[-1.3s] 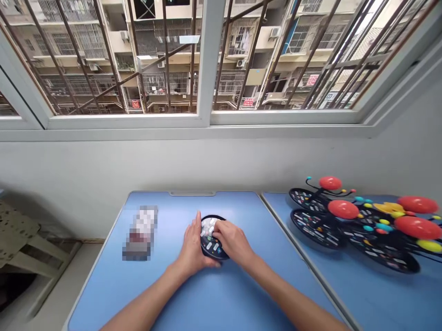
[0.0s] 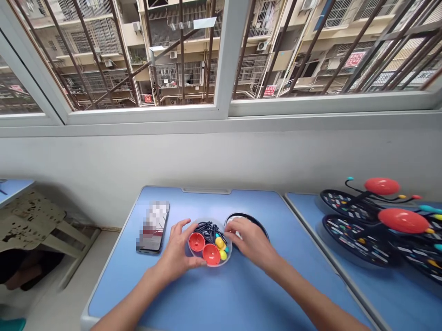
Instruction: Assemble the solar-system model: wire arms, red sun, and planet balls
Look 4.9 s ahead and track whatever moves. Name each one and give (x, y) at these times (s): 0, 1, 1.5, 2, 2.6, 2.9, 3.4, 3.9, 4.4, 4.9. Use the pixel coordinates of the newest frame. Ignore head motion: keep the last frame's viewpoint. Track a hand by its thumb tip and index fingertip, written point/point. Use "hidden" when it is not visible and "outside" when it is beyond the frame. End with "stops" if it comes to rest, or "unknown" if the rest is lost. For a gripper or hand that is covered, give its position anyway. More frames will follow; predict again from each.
black center post: hidden (261, 210) (262, 219) (258, 223) (257, 224) (254, 227) stops
red sun hemisphere: (196, 242) (196, 242) (196, 242) (196, 242) (196, 242) (196, 242) (196, 242) (199, 246) (200, 223) (201, 224)
red sun hemisphere: (211, 255) (211, 255) (211, 255) (211, 255) (211, 255) (211, 255) (211, 255) (211, 255) (207, 253) (224, 239)
left hand: (209, 268)/(199, 224) (199, 234)/(202, 225) (197, 235)/(200, 223) (197, 234)/(201, 224) (197, 234)/(201, 224) (197, 233)/(201, 224) (195, 235)/(198, 232) (192, 239)/(196, 240) (197, 221)/(198, 216) (210, 234)/(203, 212)
right hand: (229, 232)/(227, 237) (253, 213)/(255, 219) (253, 223)/(256, 226) (254, 226)/(253, 227) (252, 227)/(251, 231) (251, 228)/(249, 232) (251, 233)/(248, 230) (222, 252)/(219, 256) (214, 256)/(208, 252) (227, 234)/(223, 233)

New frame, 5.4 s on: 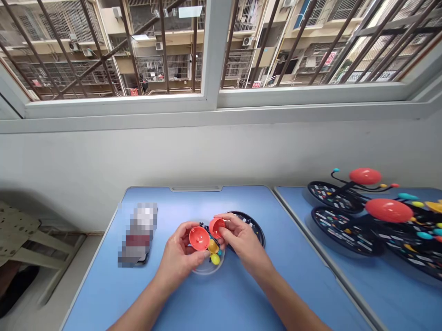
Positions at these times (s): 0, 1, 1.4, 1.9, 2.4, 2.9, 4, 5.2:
red sun hemisphere: (218, 228) (216, 224) (214, 228) (213, 238) (211, 240) (209, 241) (206, 244) (211, 246)
left hand: (210, 252)/(201, 226) (208, 247)/(201, 218) (209, 251)/(201, 227) (210, 257)/(202, 228) (211, 258)/(205, 229) (210, 255)/(205, 231) (214, 258)/(207, 230) (214, 263)/(205, 222)
right hand: (217, 228)/(215, 221) (223, 229)/(214, 212) (221, 237)/(215, 220) (213, 250)/(208, 226) (209, 252)/(207, 231) (207, 255)/(205, 233) (209, 252)/(203, 237) (215, 252)/(214, 235)

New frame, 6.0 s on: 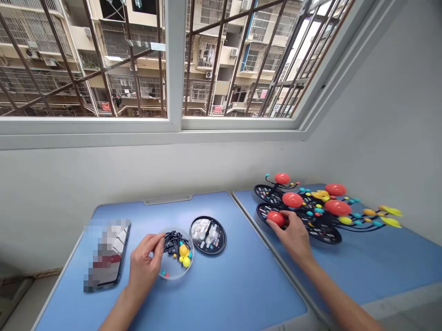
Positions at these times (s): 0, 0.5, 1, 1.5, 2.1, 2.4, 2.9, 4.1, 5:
red sun hemisphere: (276, 216) (276, 216) (201, 269) (201, 274) (200, 270) (245, 243) (281, 219) (292, 223) (292, 223)
red sun hemisphere: (274, 221) (274, 220) (202, 285) (199, 290) (199, 284) (245, 251) (280, 223) (292, 228) (292, 228)
left hand: (163, 241)/(168, 237) (165, 243)/(170, 238) (205, 307)/(202, 260) (202, 316)/(204, 268) (199, 302)/(203, 267) (192, 282)/(195, 248) (182, 263)/(189, 255) (155, 277)/(162, 267) (171, 239)/(173, 246)
right hand: (269, 217)/(278, 214) (269, 220)/(276, 213) (205, 313)/(204, 265) (204, 319)/(202, 268) (203, 305)/(199, 270) (246, 255)/(247, 239) (278, 222)/(285, 219) (247, 258)/(245, 260) (206, 246)/(203, 253)

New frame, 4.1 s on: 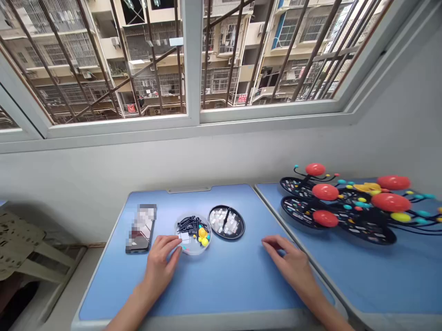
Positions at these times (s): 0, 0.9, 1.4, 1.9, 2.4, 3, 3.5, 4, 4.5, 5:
short black connector rod: hidden hidden (184, 211) (180, 218) (191, 229) (189, 224) (182, 216) (183, 217) (190, 224) (183, 219)
curved black wire arm: hidden hidden hidden hidden (210, 239) (208, 221) (216, 212) (215, 211) (217, 219) (220, 213)
left hand: (178, 246)/(184, 240) (192, 221)/(193, 227) (179, 213)/(183, 214) (174, 210)/(176, 213) (191, 224)/(193, 221) (186, 216)/(186, 222) (181, 215)/(178, 215) (183, 218)/(182, 216) (190, 225)/(191, 222) (184, 220)/(186, 221)
right hand: (265, 243)/(264, 245) (223, 226)/(220, 232) (196, 224)/(193, 230) (183, 229)/(181, 235) (192, 227)/(196, 230) (197, 226)/(196, 223) (209, 211)/(208, 216) (208, 209)/(209, 215) (201, 218)/(204, 220) (207, 215)/(205, 215)

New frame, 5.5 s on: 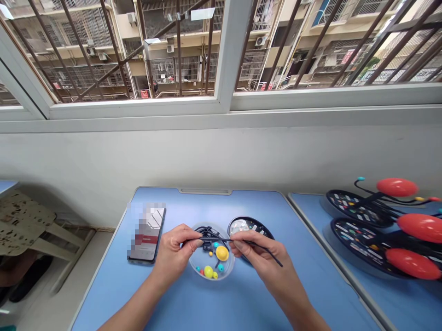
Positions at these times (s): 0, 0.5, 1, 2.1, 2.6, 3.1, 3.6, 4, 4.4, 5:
short black connector rod: (200, 239) (203, 240) (207, 244) (204, 234) (197, 221) (196, 209) stops
curved black wire arm: (253, 243) (252, 245) (249, 246) (255, 235) (233, 215) (218, 207) stops
short black connector rod: hidden hidden hidden hidden hidden hidden hidden (214, 229) (195, 219) (200, 225)
left hand: (202, 240)/(206, 240) (201, 240)/(206, 241) (203, 244)/(209, 246) (199, 239)/(202, 231) (192, 225)/(194, 224) (188, 210)/(191, 208) (203, 226)/(209, 226) (207, 228)/(212, 230) (193, 225)/(196, 224) (199, 230)/(198, 232)
right hand: (234, 241)/(230, 242) (232, 241)/(228, 243) (230, 242)/(227, 246) (236, 233)/(233, 233) (233, 234)/(232, 225) (255, 278)/(254, 280) (269, 290)/(267, 292) (272, 285)/(269, 286) (224, 240)/(220, 248) (212, 239)/(206, 240)

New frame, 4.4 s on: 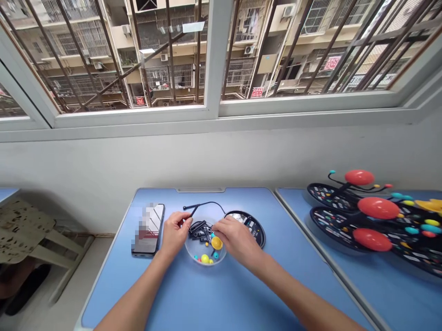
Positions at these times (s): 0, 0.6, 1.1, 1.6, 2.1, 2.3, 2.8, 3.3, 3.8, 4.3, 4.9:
short black connector rod: (191, 213) (196, 218) (203, 227) (207, 231) (206, 231) (206, 230) (207, 232) (207, 232) (206, 232) (208, 232) (211, 231)
curved black wire arm: hidden hidden (213, 240) (232, 226) (244, 224) (243, 225) (243, 225) (243, 228) (239, 233) (245, 230) (249, 227)
left hand: (190, 218)/(193, 218) (195, 222)/(194, 224) (203, 230)/(202, 228) (206, 231)/(205, 228) (206, 234)/(206, 231) (206, 234)/(205, 231) (207, 235)/(206, 232) (206, 235)/(207, 233) (211, 240)/(208, 222) (204, 233)/(207, 232) (206, 235)/(211, 229)
right hand: (217, 230)/(214, 238) (208, 231)/(203, 233) (210, 237)/(212, 240) (219, 228)/(222, 232) (234, 223)/(235, 227) (234, 225)/(234, 229) (233, 225)/(234, 229) (232, 228)/(233, 233) (228, 231)/(228, 235) (230, 226)/(228, 236) (233, 223)/(229, 230)

